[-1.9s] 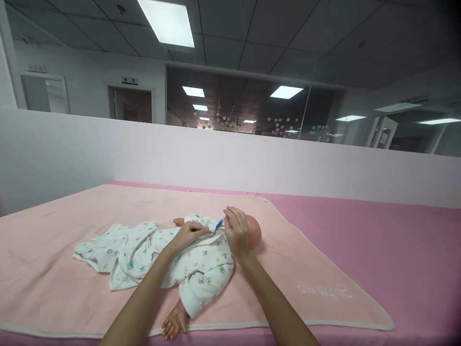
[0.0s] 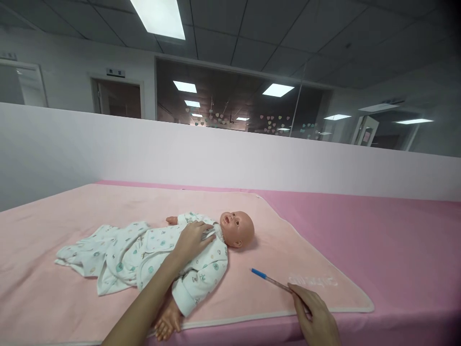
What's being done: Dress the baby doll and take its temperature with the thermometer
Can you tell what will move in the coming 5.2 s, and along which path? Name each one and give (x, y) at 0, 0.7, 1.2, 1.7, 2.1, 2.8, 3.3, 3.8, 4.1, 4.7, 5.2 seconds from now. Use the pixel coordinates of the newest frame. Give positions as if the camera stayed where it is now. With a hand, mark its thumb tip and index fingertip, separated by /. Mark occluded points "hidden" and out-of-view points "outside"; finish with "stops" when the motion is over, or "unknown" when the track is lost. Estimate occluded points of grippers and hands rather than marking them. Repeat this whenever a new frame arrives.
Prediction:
left hand: (214, 235)/(215, 228) (205, 230)/(213, 226) (207, 230)/(213, 226) (204, 229)/(209, 227) (206, 231)/(210, 229) (192, 238)/(193, 233) (186, 239)/(191, 237) stops
right hand: (294, 295)/(286, 285) (211, 231)/(203, 224) (214, 230)/(206, 222) (213, 231)/(207, 229) (213, 232)/(207, 231) (198, 235)/(196, 236) stops

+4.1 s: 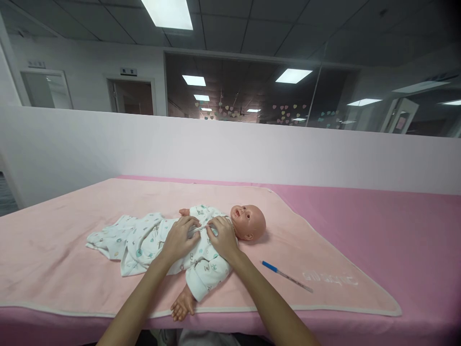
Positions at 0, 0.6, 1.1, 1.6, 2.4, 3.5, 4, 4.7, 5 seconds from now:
left hand: (197, 231)/(202, 229) (197, 230)/(201, 227) (197, 231)/(201, 228) (201, 230)/(202, 228) (200, 230)/(201, 228) (197, 230)/(202, 230) (199, 228)/(203, 229) (189, 242)/(193, 225) (188, 239)/(189, 230)
right hand: (209, 226)/(208, 228) (209, 225)/(207, 226) (209, 225)/(207, 227) (208, 229)/(204, 229) (207, 228)/(205, 228) (207, 227)/(205, 229) (208, 227)/(206, 229) (193, 233)/(189, 229) (191, 233)/(190, 233)

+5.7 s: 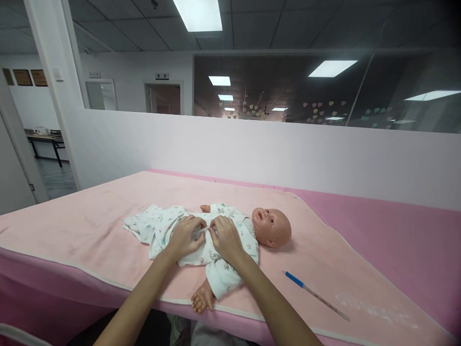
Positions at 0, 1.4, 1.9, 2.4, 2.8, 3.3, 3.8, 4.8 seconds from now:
clear thermometer with blue cap: (314, 294) (314, 294) (314, 294) (311, 284) (233, 215) (226, 202) (272, 204) (288, 271)
left hand: (203, 233)/(206, 230) (202, 235)/(207, 232) (204, 234)/(210, 228) (240, 216)/(247, 218) (213, 207)/(216, 212) (208, 201)/(212, 205) (210, 201)/(213, 199) (232, 211)/(235, 212)
right hand: (212, 228)/(212, 229) (213, 227)/(212, 229) (259, 232)/(256, 225) (312, 282)/(310, 289) (235, 215)/(236, 217) (223, 189)/(216, 194) (244, 199)/(245, 211) (282, 271)/(279, 268)

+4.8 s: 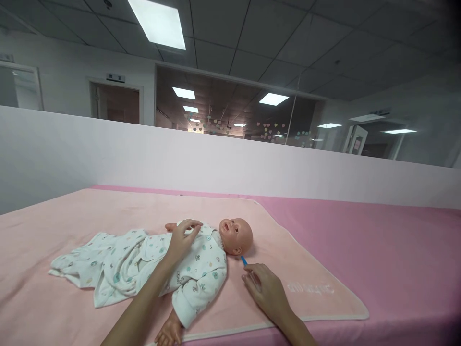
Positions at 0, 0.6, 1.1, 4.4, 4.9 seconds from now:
clear thermometer with blue cap: (251, 274) (244, 267) (250, 278) stops
left hand: (200, 227)/(203, 227) (212, 238)/(216, 238) (209, 238)/(212, 239) unknown
right hand: (247, 276)/(245, 274) (240, 281)/(238, 274) (239, 281)/(242, 278) (213, 238)/(206, 229) (210, 246)/(202, 235)

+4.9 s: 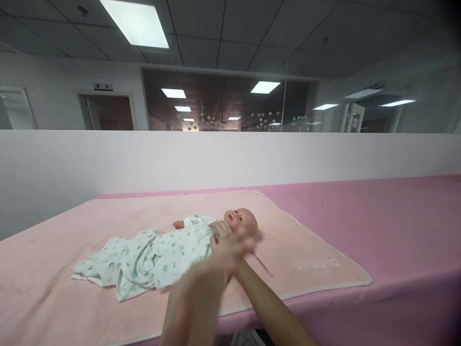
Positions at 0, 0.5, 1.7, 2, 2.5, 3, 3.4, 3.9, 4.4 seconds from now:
left hand: (212, 250)/(218, 241) (200, 239)/(204, 238) (197, 236)/(201, 237) (184, 239)/(181, 251) (177, 248)/(177, 252) (177, 252)/(179, 251) (180, 251)/(178, 255) (178, 250)/(179, 251) (184, 227)/(185, 228)
right hand: (216, 237)/(208, 228) (212, 234)/(208, 236) (211, 236)/(207, 237) (213, 234)/(209, 235) (212, 234)/(209, 235) (212, 233)/(209, 235) (213, 233)/(208, 234) (213, 233)/(208, 234) (215, 236)/(209, 241)

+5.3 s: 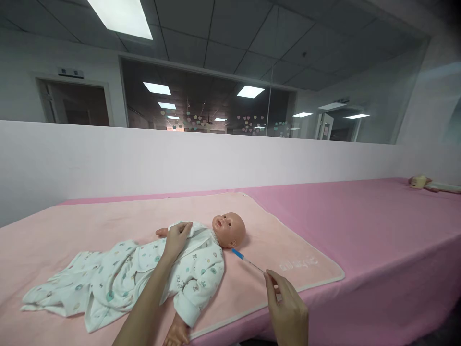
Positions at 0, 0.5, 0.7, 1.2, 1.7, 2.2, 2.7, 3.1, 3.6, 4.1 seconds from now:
clear thermometer with blue cap: (252, 264) (204, 225) hidden hidden hidden hidden hidden hidden hidden hidden
left hand: (192, 223)/(195, 226) (193, 221)/(197, 225) (193, 220)/(198, 223) (183, 214)/(186, 215) (187, 221)/(182, 235) (186, 225)/(180, 236) (184, 225)/(178, 238) stops
right hand: (268, 280)/(266, 274) (208, 226)/(206, 230) (203, 225)/(199, 228) (204, 231)/(198, 230) (209, 240)/(200, 242) (217, 260)/(206, 240) (241, 209)/(238, 208) (226, 211)/(225, 214) (228, 213)/(224, 217) (232, 215)/(227, 217)

